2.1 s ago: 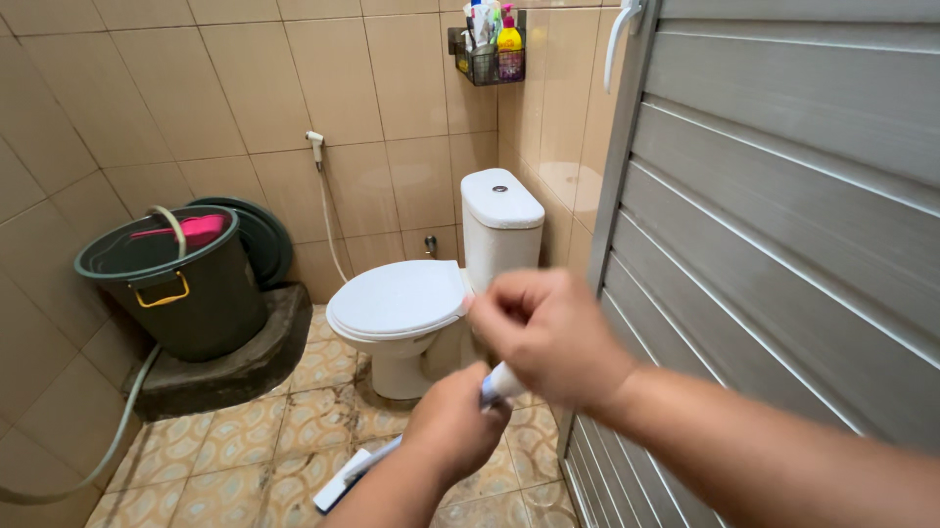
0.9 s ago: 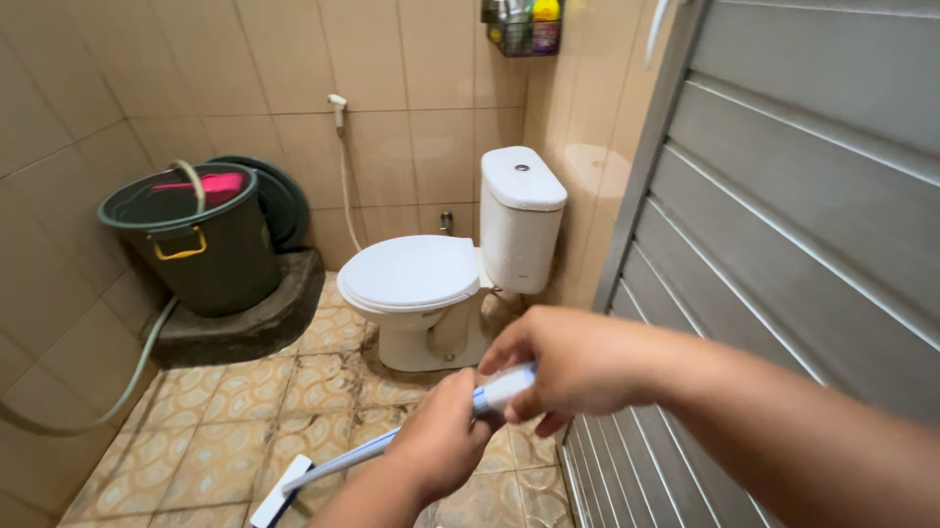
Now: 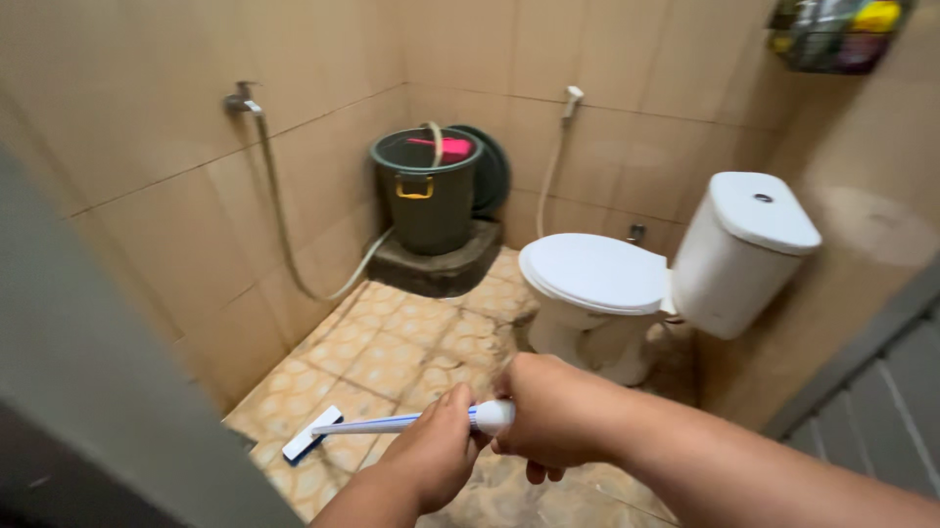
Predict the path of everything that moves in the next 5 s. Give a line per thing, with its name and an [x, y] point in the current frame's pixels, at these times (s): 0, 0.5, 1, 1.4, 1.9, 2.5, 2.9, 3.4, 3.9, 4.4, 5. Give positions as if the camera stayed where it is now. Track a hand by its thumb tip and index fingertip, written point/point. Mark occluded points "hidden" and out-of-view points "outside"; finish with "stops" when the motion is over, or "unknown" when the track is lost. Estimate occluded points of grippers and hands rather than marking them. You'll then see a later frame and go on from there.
white and blue long-handled floor brush: [389, 424] [356, 437] [522, 405] [565, 378] [471, 381] [394, 437] [515, 404] [634, 386] [493, 371] [353, 442] [501, 407]
left hand: [481, 432]/[473, 418] [461, 424]/[448, 404] [632, 428]/[624, 407] [649, 424]/[647, 411] [535, 419]/[547, 411] [497, 431]/[493, 423] [635, 413]/[631, 405] [716, 462]/[727, 445] [558, 429]/[564, 422] [441, 453]/[436, 445] [599, 424]/[596, 403]
right hand: [498, 445]/[506, 440] [474, 433]/[483, 434] [674, 430]/[687, 432] [669, 435]/[661, 405] [539, 445]/[529, 420] [534, 441]/[501, 428] [692, 419]/[654, 393] [740, 460]/[718, 433] [561, 426]/[551, 406] [466, 464]/[435, 453] [661, 415]/[618, 397]

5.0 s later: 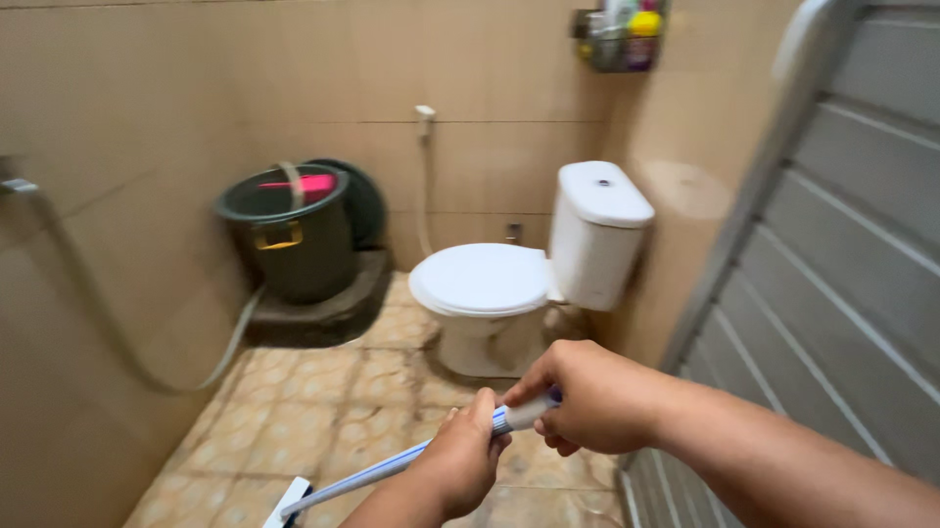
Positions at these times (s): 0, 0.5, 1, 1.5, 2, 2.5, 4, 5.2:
white and blue long-handled floor brush: [392, 465] [507, 401] [326, 453] outside [402, 444] [400, 431] [376, 404] outside
left hand: [500, 442]/[493, 420] [596, 444]/[591, 427] [417, 456]/[430, 455] [381, 500]/[367, 493] [512, 403]/[499, 394] [502, 420]/[497, 411] [506, 361]/[498, 352] [465, 504]/[456, 487]
right hand: [544, 426]/[504, 418] [606, 446]/[588, 419] [407, 487]/[403, 473] [407, 503]/[366, 498] [546, 393]/[516, 382] [511, 426]/[495, 417] [549, 330]/[520, 323] outside/[496, 512]

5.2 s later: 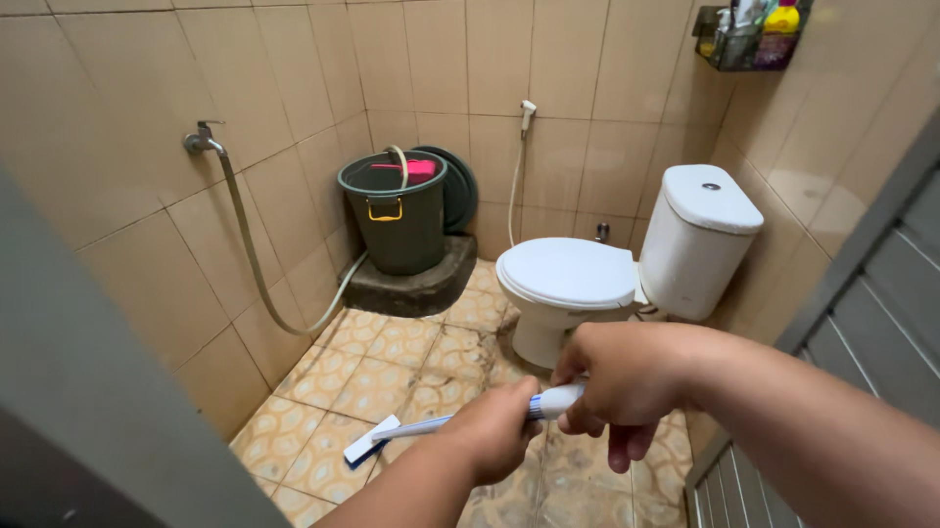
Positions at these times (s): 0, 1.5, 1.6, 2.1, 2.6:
white and blue long-handled floor brush: [430, 425] [482, 285] [474, 270] [383, 224] [364, 205]
left hand: [538, 425]/[531, 411] [551, 294]/[556, 280] [537, 284]/[542, 270] [439, 243]/[439, 240] [420, 209]/[425, 202]
right hand: [566, 425]/[571, 419] [602, 265]/[603, 264] [586, 252]/[584, 250] [451, 213]/[449, 214] [408, 177]/[413, 178]

